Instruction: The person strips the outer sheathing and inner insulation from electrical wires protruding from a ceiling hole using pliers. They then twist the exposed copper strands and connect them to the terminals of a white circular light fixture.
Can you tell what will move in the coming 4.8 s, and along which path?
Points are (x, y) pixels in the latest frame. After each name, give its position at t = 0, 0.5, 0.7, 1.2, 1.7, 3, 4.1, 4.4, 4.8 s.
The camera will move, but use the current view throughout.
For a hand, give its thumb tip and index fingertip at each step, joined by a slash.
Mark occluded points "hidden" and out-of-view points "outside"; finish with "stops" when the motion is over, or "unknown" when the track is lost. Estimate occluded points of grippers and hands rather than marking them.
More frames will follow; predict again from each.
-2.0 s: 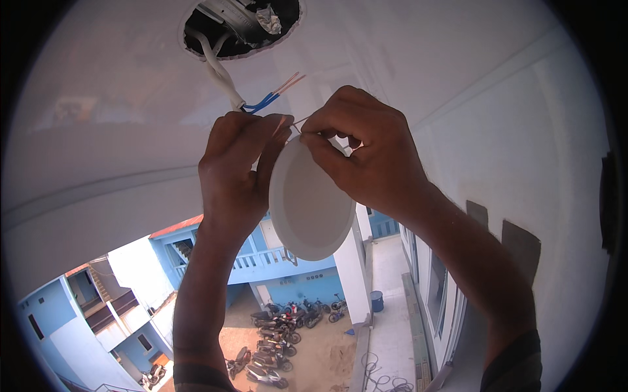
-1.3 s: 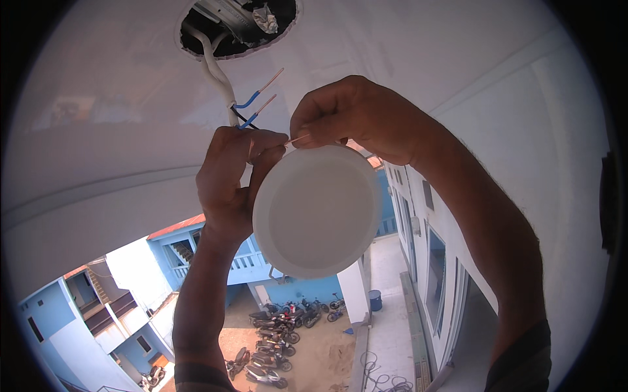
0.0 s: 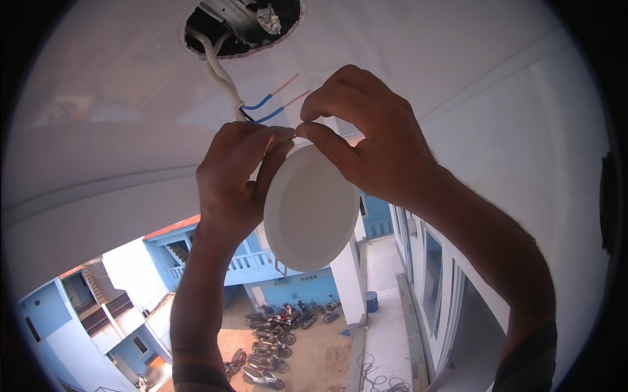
white round light fixture: (312, 206) (313, 208) (312, 210) (294, 208) (289, 214) (311, 193) (314, 191) (316, 185) (320, 181)
white cables with stripped blue and black wires: (237, 103) (240, 99) (236, 100) (222, 100) (225, 106) (238, 94) (239, 95) (240, 94) (245, 89)
left hand: (286, 145)/(287, 136) (289, 148)/(285, 135) (285, 148)/(282, 135) (280, 156)/(271, 136) (268, 157)/(269, 141) (284, 151)/(276, 128) (282, 141)/(284, 122) (282, 132)/(285, 117) (289, 128)/(292, 110)
right hand: (312, 136)/(311, 120) (321, 141)/(318, 140) (324, 135)/(317, 133) (299, 110)/(299, 126) (283, 153)/(277, 150) (327, 120)/(300, 116) (300, 130)/(297, 139) (312, 125)/(309, 122) (326, 115)/(321, 117)

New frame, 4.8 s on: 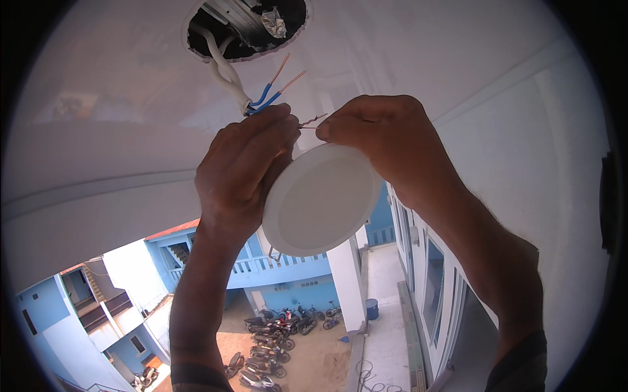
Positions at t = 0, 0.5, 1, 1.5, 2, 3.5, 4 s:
white round light fixture: (321, 200) (312, 201) (309, 202) (315, 204) (312, 196) (315, 182) (304, 190)
white cables with stripped blue and black wires: (245, 103) (245, 105) (243, 109) (251, 114) (243, 105) (241, 98) (236, 97)
left hand: (291, 144)/(293, 126) (295, 152)/(292, 132) (290, 159)/(284, 137) (289, 160)/(287, 140) (290, 156)/(284, 133) (287, 146)/(277, 127) (281, 141)/(272, 125)
right hand: (328, 132)/(323, 133) (328, 153)/(329, 139) (319, 153)/(313, 140) (310, 139)/(299, 128) (314, 132)/(309, 131) (305, 119)/(306, 119) (318, 133)/(299, 114)

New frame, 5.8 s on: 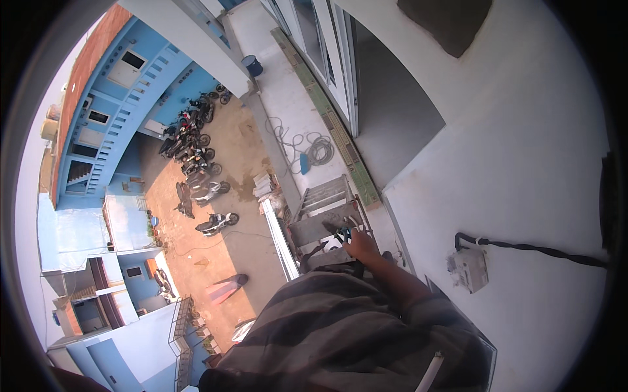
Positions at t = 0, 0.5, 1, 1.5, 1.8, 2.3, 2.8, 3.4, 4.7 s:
black and green pliers: (339, 233) (337, 232) (333, 231) (320, 219) (292, 193) hidden hidden hidden hidden
right hand: (343, 244)/(353, 238) (335, 245)/(342, 236) (331, 245)/(332, 242) (344, 240)/(347, 232) (331, 204)/(334, 200) unknown

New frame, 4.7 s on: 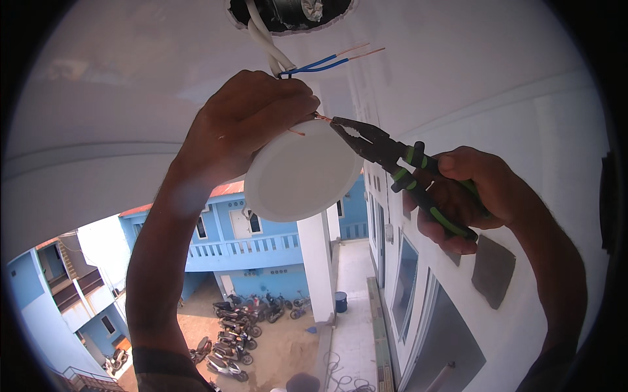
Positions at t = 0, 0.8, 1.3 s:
white round light fixture: (302, 170) (328, 185) (329, 183)
white cables with stripped blue and black wires: (281, 65) (293, 63) (297, 64)
black and green pliers: (403, 164) (427, 140) (421, 129)
left hand: (303, 144)/(314, 105) (324, 145)/(335, 101) (327, 143)/(336, 102)
right hand: (441, 167)/(417, 206) (466, 171)/(448, 113) (470, 158)/(443, 101)

